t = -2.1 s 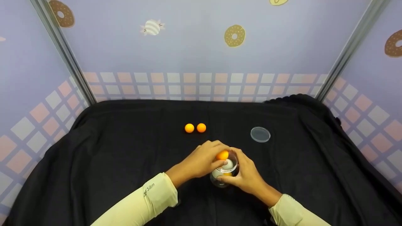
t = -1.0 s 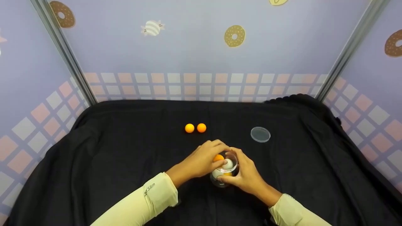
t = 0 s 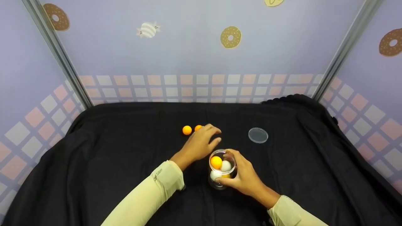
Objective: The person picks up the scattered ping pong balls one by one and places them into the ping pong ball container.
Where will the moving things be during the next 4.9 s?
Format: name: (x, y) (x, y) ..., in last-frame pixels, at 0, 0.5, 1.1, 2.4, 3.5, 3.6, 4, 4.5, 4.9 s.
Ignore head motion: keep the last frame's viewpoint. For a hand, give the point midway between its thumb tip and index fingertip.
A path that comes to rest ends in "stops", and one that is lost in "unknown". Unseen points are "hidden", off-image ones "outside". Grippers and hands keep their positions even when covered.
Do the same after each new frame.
orange ping pong ball: (199, 129) hidden hidden (209, 134) (224, 160) (224, 160) (224, 161) (225, 161) (225, 170)
left hand: (218, 134) (207, 125) (202, 130) (213, 132) (228, 158) stops

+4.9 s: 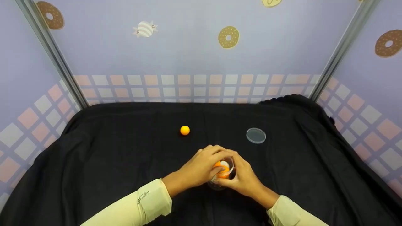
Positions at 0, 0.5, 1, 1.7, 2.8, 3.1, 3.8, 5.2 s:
orange ping pong ball: (185, 130) (185, 130) (185, 130) (185, 129) hidden hidden (192, 140) (223, 160)
left hand: (227, 159) (226, 157) (203, 126) (187, 125) (187, 135) (186, 136) (196, 139) (230, 156)

